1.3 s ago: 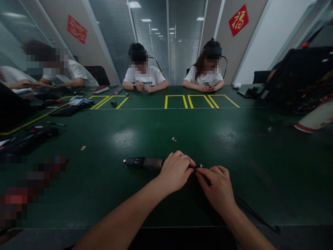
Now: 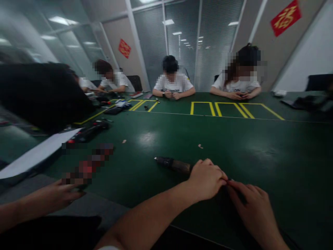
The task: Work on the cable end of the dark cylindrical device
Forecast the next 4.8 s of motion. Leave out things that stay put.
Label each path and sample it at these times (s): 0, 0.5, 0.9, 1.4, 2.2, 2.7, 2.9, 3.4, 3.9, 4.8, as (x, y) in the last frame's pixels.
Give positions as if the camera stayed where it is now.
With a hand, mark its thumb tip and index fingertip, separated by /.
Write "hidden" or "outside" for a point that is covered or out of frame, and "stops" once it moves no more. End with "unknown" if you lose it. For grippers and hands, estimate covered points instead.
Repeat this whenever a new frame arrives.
left hand: (226, 182)/(226, 182) (227, 182)/(223, 178) (224, 181)/(223, 178) (222, 181)/(224, 179) (222, 181)/(223, 179) (219, 176)/(220, 174) (218, 173)/(219, 172) stops

